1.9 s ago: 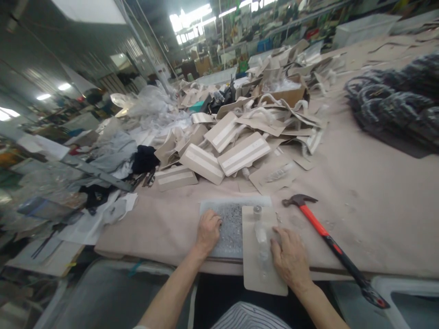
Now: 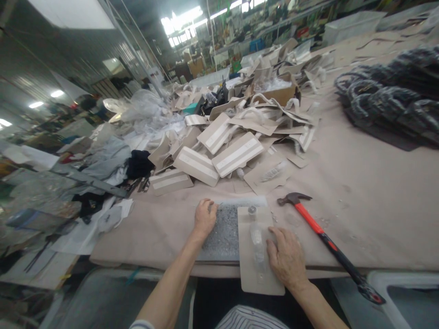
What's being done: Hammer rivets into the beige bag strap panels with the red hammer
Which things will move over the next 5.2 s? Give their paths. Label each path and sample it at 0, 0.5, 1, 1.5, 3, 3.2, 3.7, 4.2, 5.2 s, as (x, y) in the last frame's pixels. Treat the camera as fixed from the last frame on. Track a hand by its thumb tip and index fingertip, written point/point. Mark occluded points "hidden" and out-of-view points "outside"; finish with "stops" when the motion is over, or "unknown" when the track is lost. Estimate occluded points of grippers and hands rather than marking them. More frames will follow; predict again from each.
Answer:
left hand: (216, 205)/(216, 203) (219, 205)/(222, 209) (230, 206)/(232, 208) (234, 207)/(237, 211) (234, 208)/(237, 211) (228, 204)/(230, 208) (180, 229)/(181, 237) (171, 262)/(170, 265) (169, 267)/(171, 279)
right hand: (270, 238)/(270, 229) (271, 239)/(270, 229) (270, 238)/(270, 229) (271, 239)/(270, 229) (271, 239)/(270, 230) (271, 239)/(270, 230) (266, 238)/(267, 228) (261, 239)/(262, 227) (262, 239)/(263, 227)

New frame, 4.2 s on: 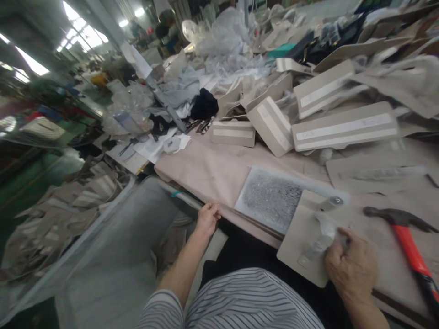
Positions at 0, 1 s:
left hand: (220, 203)/(216, 205) (211, 205)/(211, 214)

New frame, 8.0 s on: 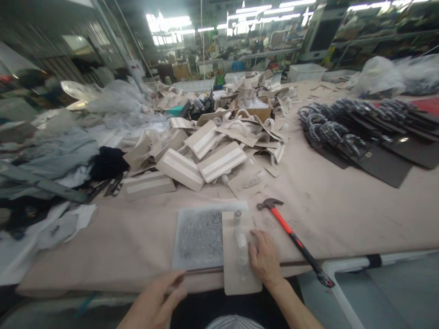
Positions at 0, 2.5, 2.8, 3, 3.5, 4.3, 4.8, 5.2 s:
metal rivet punch: (237, 217) (207, 224) (207, 224) (206, 223) (204, 215) (228, 205) (232, 205) (235, 208)
beige bag panel with handle: (250, 181) (250, 181) (249, 181) (248, 181) (240, 244) stops
left hand: (188, 275)/(192, 263) (208, 222)/(205, 217) (209, 223)/(206, 217) (209, 223)/(205, 217) (211, 215)/(208, 212) (234, 206)/(233, 204) (236, 209)/(237, 206) (237, 213)/(239, 209)

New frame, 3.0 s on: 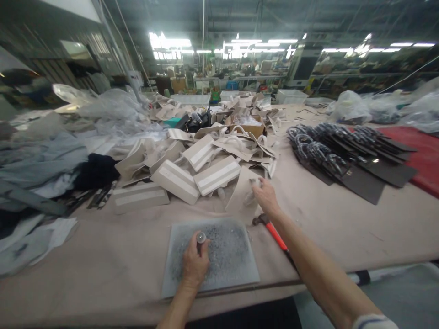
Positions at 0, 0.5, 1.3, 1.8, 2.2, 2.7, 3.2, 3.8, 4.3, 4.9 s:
red-handled claw hammer: (280, 242) (280, 242) (280, 242) (280, 242) (283, 246) (278, 225) (300, 210) (280, 237) (292, 250) (292, 250)
metal rivet punch: (201, 239) (199, 232) (225, 221) (228, 221) (231, 224) (232, 225) (231, 224) (232, 226) (213, 208) (222, 222)
beige bag panel with handle: (244, 196) (236, 263) (237, 266) (239, 265) (238, 267) (238, 267) (238, 267) (238, 267) (228, 262) (240, 267)
left hand: (205, 240)/(200, 233) (208, 232)/(204, 228) (231, 222)/(229, 220) (233, 225)/(234, 221) (234, 230)/(236, 226) (235, 231)/(236, 228) (234, 231)/(236, 229) (235, 232)/(236, 226) (225, 211)/(221, 211) (231, 226)/(228, 221)
right hand: (255, 189)/(256, 181) (236, 253)/(232, 237) (233, 251)/(230, 246) (236, 248)/(232, 241) (285, 251)/(286, 248) (274, 234)/(280, 245) (283, 230)/(285, 239) (279, 250)/(279, 242) (242, 258)/(235, 248) (238, 257)/(237, 246)

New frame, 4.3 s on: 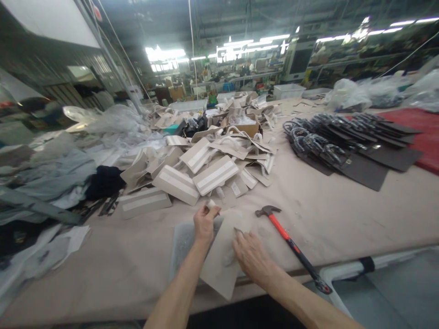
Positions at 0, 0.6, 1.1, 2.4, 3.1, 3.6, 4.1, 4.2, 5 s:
red-handled claw hammer: (288, 239) (288, 239) (288, 239) (269, 199) (269, 234) (250, 237) stops
metal rivet punch: (210, 205) (220, 217) (223, 218) (229, 222) (229, 224) (212, 213) (204, 225) (205, 225) (209, 223)
beige bag panel with handle: (226, 253) (238, 257) (238, 261) (238, 261) (238, 261) (183, 290) outside outside hidden
left hand: (220, 206)/(217, 207) (227, 219)/(225, 216) (229, 220)/(228, 219) (232, 229)/(234, 225) (233, 229)/(235, 225) (219, 214)/(216, 213) (204, 227)/(208, 228) (209, 225)/(210, 225) (212, 222)/(211, 220)
right hand: (239, 249)/(232, 240) (235, 248)/(235, 238) (260, 235)/(262, 230) (271, 213)/(277, 222) (275, 238)/(278, 244) unknown

